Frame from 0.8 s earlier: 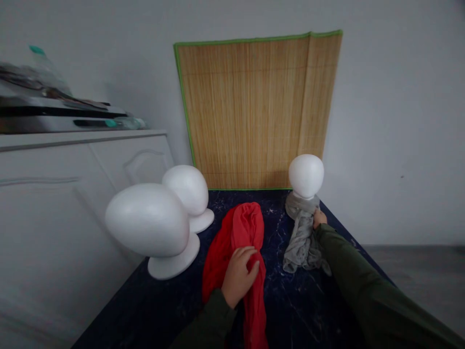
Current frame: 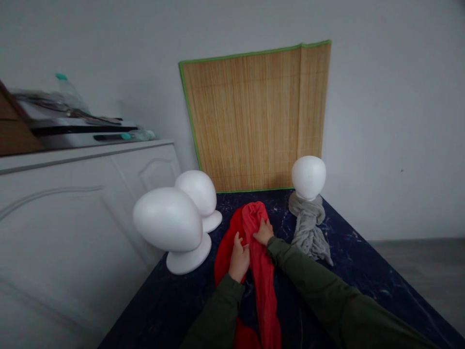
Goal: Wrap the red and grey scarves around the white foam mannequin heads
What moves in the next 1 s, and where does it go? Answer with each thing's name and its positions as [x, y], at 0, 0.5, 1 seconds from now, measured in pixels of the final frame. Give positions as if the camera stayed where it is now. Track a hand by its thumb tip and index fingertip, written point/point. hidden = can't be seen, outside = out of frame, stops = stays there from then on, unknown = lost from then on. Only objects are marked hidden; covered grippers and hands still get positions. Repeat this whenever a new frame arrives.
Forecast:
coral red scarf: [259, 247] [261, 252] [294, 256]
left hand: [246, 245]/[238, 232] [257, 250]/[254, 237] [249, 249]/[246, 244]
right hand: [250, 234]/[257, 218] [252, 234]/[254, 223] [291, 228]/[279, 229]

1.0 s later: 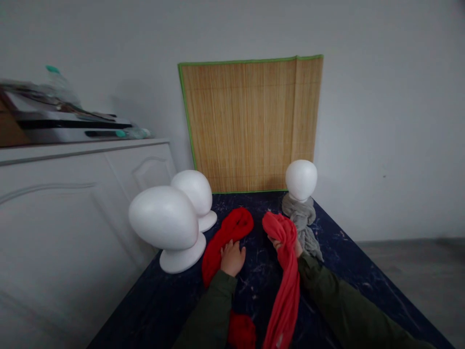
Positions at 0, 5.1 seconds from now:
coral red scarf: [286, 254] [232, 209]
left hand: [244, 248]/[241, 243] [216, 196]/[216, 193]
right hand: [284, 228]/[273, 229] [298, 212]/[294, 216]

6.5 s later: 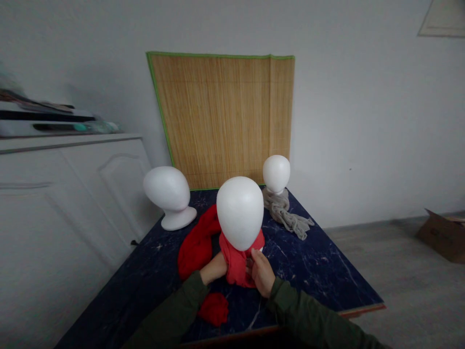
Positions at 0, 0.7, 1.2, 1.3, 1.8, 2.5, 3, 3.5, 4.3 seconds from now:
white foam mannequin head: [240, 212] [240, 212] [240, 212] [240, 212] [240, 212] [252, 206] [287, 193] stops
coral red scarf: [239, 264] [240, 257] [238, 259] [237, 260] [237, 258] [248, 251] [285, 226] stops
deep red scarf: [195, 252] [195, 252] [195, 252] [195, 252] [195, 252] [195, 252] [195, 252] [205, 251] [222, 272]
left hand: [246, 263]/[249, 245] [238, 255]/[242, 248] [228, 258]/[234, 248] [230, 261]/[235, 246] [223, 259]/[228, 251] [244, 258]/[243, 237] [283, 239]/[278, 221] [211, 234]/[198, 224] [217, 242]/[218, 246]
right hand: [251, 251]/[252, 258] [249, 266]/[252, 267] [258, 254]/[261, 258] [255, 255]/[257, 260] [254, 257]/[255, 259] [264, 248]/[262, 245] [298, 224]/[295, 220] [304, 227]/[310, 221] [236, 244]/[228, 251]

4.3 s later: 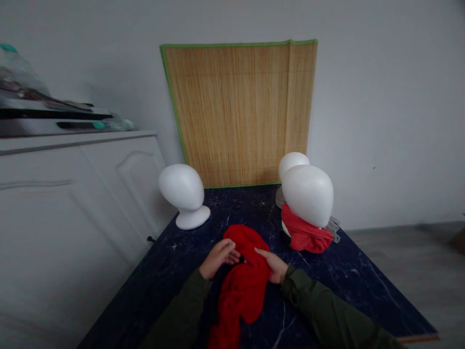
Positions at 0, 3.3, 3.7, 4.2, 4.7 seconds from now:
deep red scarf: [243, 281] [284, 314] [239, 309] [221, 163] [267, 229]
left hand: [234, 245]/[235, 248] [177, 341]/[191, 337] [116, 219]/[144, 197] [44, 99]/[69, 87] [166, 197]/[177, 193]
right hand: [253, 248]/[246, 255] [301, 274]/[286, 291] outside [317, 191]/[303, 191] [265, 198]/[262, 200]

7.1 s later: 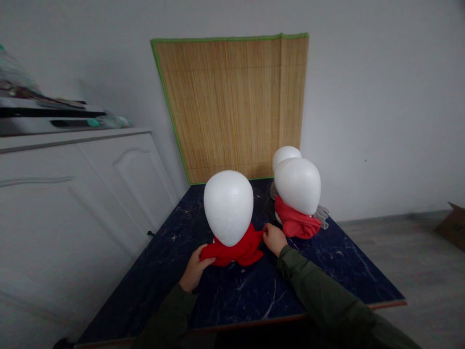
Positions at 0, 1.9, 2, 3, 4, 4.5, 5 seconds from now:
deep red scarf: [234, 252] [317, 281] stops
left hand: [217, 257]/[215, 247] [250, 241]/[255, 247] [249, 241]/[254, 247] [246, 244]/[250, 252] [247, 249]/[251, 253] stops
right hand: [265, 234]/[262, 233] [294, 326]/[297, 324] [278, 316]/[281, 316] [229, 250]/[229, 271] [226, 255]/[227, 272] stops

